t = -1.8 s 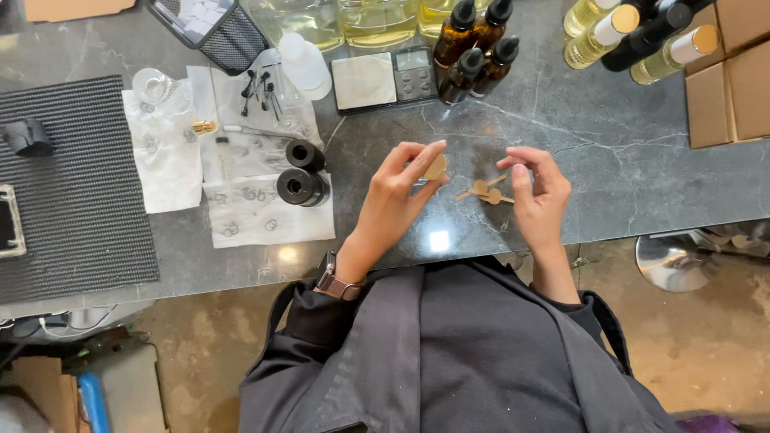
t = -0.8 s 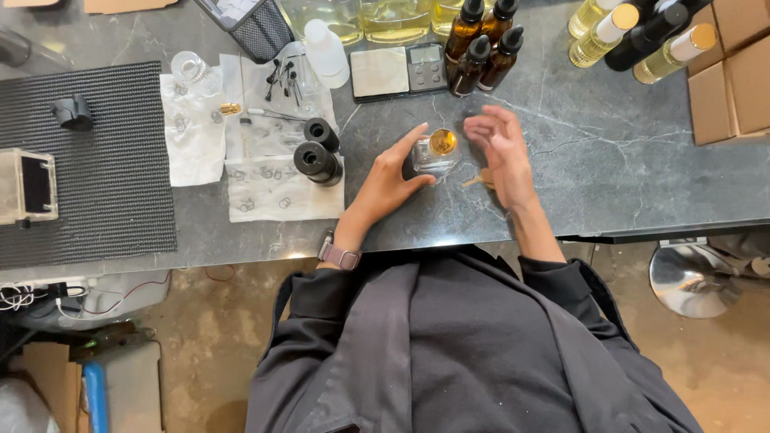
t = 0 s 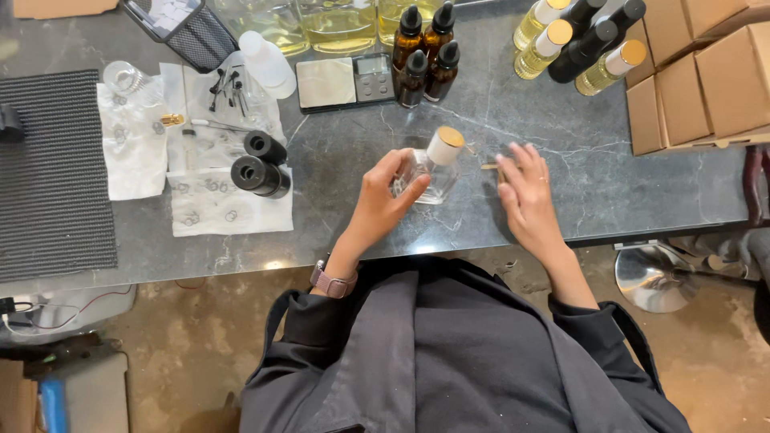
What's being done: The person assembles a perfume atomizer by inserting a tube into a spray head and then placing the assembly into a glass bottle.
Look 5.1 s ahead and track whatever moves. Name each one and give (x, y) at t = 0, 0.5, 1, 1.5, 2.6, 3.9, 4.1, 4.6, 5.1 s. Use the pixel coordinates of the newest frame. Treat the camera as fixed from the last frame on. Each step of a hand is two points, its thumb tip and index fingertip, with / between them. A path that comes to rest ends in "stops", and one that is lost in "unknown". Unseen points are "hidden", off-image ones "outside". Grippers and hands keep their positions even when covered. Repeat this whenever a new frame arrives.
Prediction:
clear glass perfume bottle: (430, 176) (455, 221) (411, 221) (424, 240) (369, 209) (351, 205) (355, 207) (371, 207) (372, 202)
white cap with gold top: (445, 144) (476, 184) (462, 131) stops
small black cylindrical tool: (265, 148) (265, 148) (265, 148) (265, 148) (265, 148) (352, 196) (361, 198) (385, 190) (398, 182)
black spray nozzle: hidden hidden (440, 187) (464, 217) (383, 202) hidden hidden hidden hidden
black sprayer collar ring: hidden hidden (431, 195) hidden (380, 205) hidden hidden hidden hidden
left hand: (428, 177)/(417, 156) (453, 211)/(446, 185) (409, 216)/(403, 185) (423, 229)/(425, 202) (384, 221)/(362, 200) (372, 214)/(355, 189) (374, 208)/(357, 196) (380, 209)/(368, 185) (373, 201)/(364, 192)
right hand: (503, 185)/(498, 156) (476, 152)/(468, 173) (447, 135)/(459, 129) (439, 204)/(456, 235) (386, 174)/(392, 182) (352, 212)/(328, 180) (330, 203)/(345, 187) (393, 153)/(396, 165) (407, 151)/(411, 162)

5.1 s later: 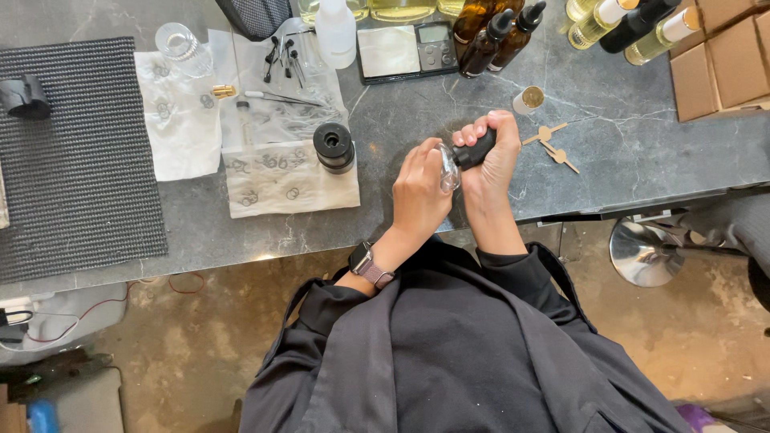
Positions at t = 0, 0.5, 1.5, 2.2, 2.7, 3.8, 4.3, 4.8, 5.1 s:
clear glass perfume bottle: (448, 170) (434, 161) (392, 194) (387, 231) (420, 200) (429, 171) (435, 175) stops
small black cylindrical tool: (474, 148) (483, 127) (382, 97) (377, 101) stops
large black cylindrical tool: (334, 148) (334, 148) (334, 148) (390, 126) (439, 146) (471, 145) (478, 151) stops
black sprayer collar ring: hidden (447, 147) (395, 183) (384, 202) hidden hidden hidden hidden hidden
left hand: (447, 169)/(440, 159) (451, 163)/(431, 150) (414, 195)/(386, 192) (396, 223)/(386, 212) (437, 197)/(413, 195) (468, 185)/(422, 169) (468, 189)/(425, 172) stops
right hand: (488, 114)/(492, 125) (495, 87)/(499, 100) (369, 94)/(376, 80) (384, 105)/(383, 82) (431, 118)/(436, 109) (493, 110)/(494, 109) (502, 121)/(502, 121) (508, 129)/(508, 129) (507, 130)/(509, 129)

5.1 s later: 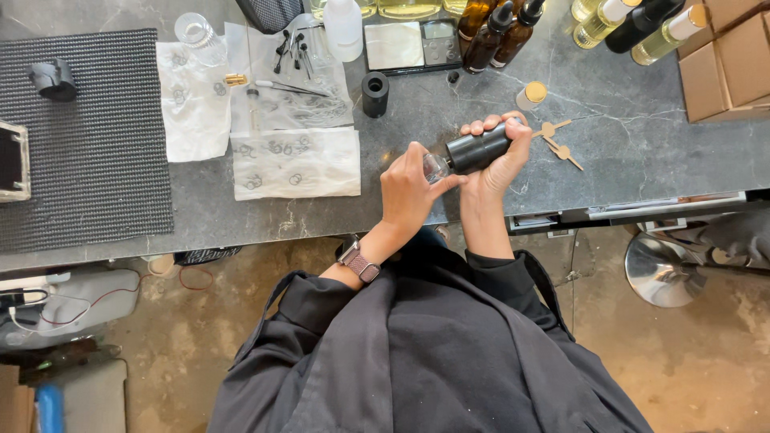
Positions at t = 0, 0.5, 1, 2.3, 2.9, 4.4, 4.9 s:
clear glass perfume bottle: (434, 167) (428, 194) (445, 192) (440, 187) (425, 208) (436, 164) (450, 165)
large black cylindrical tool: (481, 147) (466, 163) (479, 156) (504, 89) (504, 89) (488, 125) (487, 130)
left hand: (467, 182)/(425, 164) (459, 208)/(416, 190) (471, 211)/(436, 184) (448, 193)/(435, 170) (440, 214)/(423, 190) (466, 168)/(431, 126) (466, 173)/(452, 117)
right hand: (508, 120)/(510, 120) (484, 133)/(481, 130) (492, 119)/(482, 119) (434, 192)/(459, 179) (494, 153)/(486, 136) (509, 95)/(515, 91) (499, 98)/(509, 98)

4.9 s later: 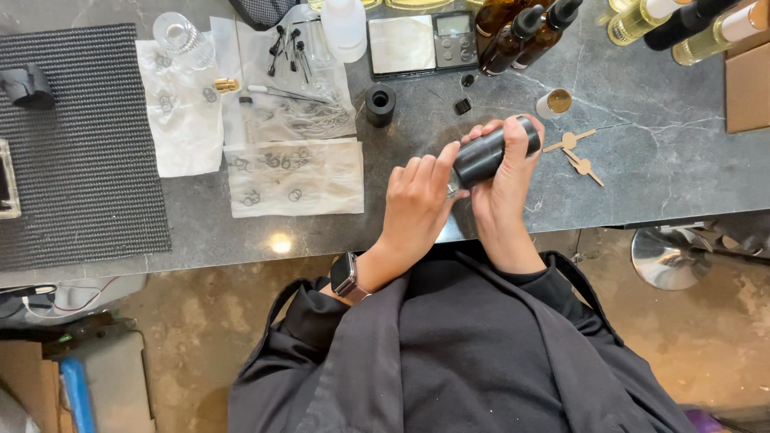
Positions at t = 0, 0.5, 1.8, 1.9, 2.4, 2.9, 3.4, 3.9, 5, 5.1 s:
clear glass perfume bottle: (452, 189) (458, 187) (382, 238) (382, 244) (416, 247) (403, 228) (412, 224) (377, 217) (407, 241) (408, 248)
small black cylindrical tool: (380, 105) (380, 105) (372, 113) (388, 125) (431, 194) (447, 200) (440, 175) (453, 191) (452, 212) (458, 220)
large black cylindrical tool: (494, 152) (512, 147) (520, 122) stops
left hand: (469, 194)/(456, 140) (485, 191)/(467, 139) (361, 227)/(374, 189) (362, 226)/(377, 200) (422, 232)/(403, 203) (444, 236)/(391, 209) (425, 225)/(410, 199) (408, 226)/(364, 206) (429, 239)/(417, 200) (428, 244)/(418, 209)
right hand: (510, 118)/(520, 117) (526, 113)/(536, 102) (365, 109)/(362, 86) (402, 102)/(382, 87) (416, 166)/(431, 160) (443, 171)/(457, 169) (428, 147)/(433, 143) (440, 218)/(435, 171) (439, 215)/(455, 193) (447, 224)/(468, 199)

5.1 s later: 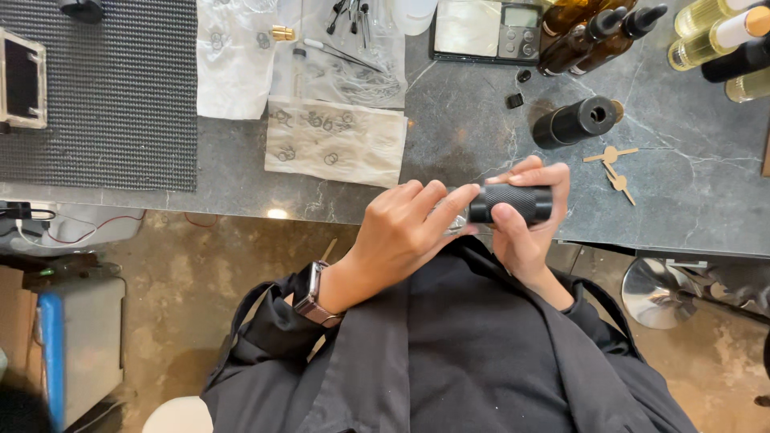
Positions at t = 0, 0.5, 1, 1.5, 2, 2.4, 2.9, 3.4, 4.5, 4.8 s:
clear glass perfume bottle: (456, 224) (445, 217) (409, 187) (458, 276) (452, 248) (433, 201) (443, 216) (452, 245) (445, 221) (439, 213)
small black cylindrical tool: (510, 204) (507, 208) (442, 102) stops
black spray nozzle: (523, 76) (523, 76) (523, 76) (523, 76) (523, 76) (523, 76) (523, 76) (523, 76) (523, 76) (505, 117)
black sprayer collar ring: (515, 101) (515, 101) (515, 101) (515, 101) (515, 101) (515, 101) (477, 163) (484, 226) (463, 197) (452, 192)
left hand: (477, 223)/(474, 186) (470, 219)/(467, 183) (446, 197)/(405, 165) (482, 316)/(458, 242) (478, 279)/(449, 233) (458, 219)/(421, 174) (464, 216)/(450, 184) (473, 251)/(467, 204) (462, 225)/(456, 191) (455, 217)/(447, 187)
right hand: (498, 207)/(520, 187) (484, 207)/(522, 195) (423, 101)/(436, 61) (488, 268)/(495, 284) (482, 232)/(485, 260) (499, 134)/(496, 144) (475, 172)/(486, 163) (485, 235)/(480, 224) (608, 118)/(601, 97) (522, 109)/(510, 98)

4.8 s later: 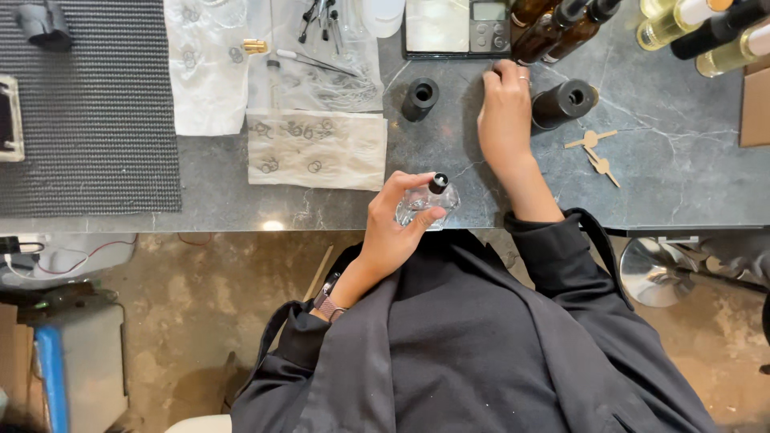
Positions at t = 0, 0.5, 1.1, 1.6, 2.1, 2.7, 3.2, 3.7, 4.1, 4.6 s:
clear glass perfume bottle: (427, 206) (423, 248) (415, 318) (372, 391) (247, 415) (260, 346) (257, 340) (252, 344) (249, 334) (265, 327)
black spray nozzle: (484, 109) (446, 208) (436, 286) (370, 350) (233, 386) (252, 325) (251, 320) (244, 324) (240, 315) (258, 313)
black sprayer collar ring: (438, 183) (438, 219) (426, 302) (360, 386) (215, 419) (237, 345) (234, 337) (227, 342) (226, 334) (248, 324)
left hand: (443, 208)/(432, 179) (440, 243)/(434, 208) (427, 309)/(428, 284) (372, 383)/(357, 340) (234, 419)/(233, 382) (252, 346)/(247, 325) (249, 338)/(248, 317) (249, 341)/(237, 324) (250, 331)/(233, 313) (266, 326)/(255, 311)
right hand: (502, 96)/(489, 86) (451, 214)/(450, 208) (436, 283)/(438, 294) (394, 354)/(364, 344) (333, 237)/(327, 234) (325, 153)/(331, 155) (355, 143)/(352, 134) (361, 136)/(361, 119) (332, 173)/(334, 170) (345, 169)/(339, 164)

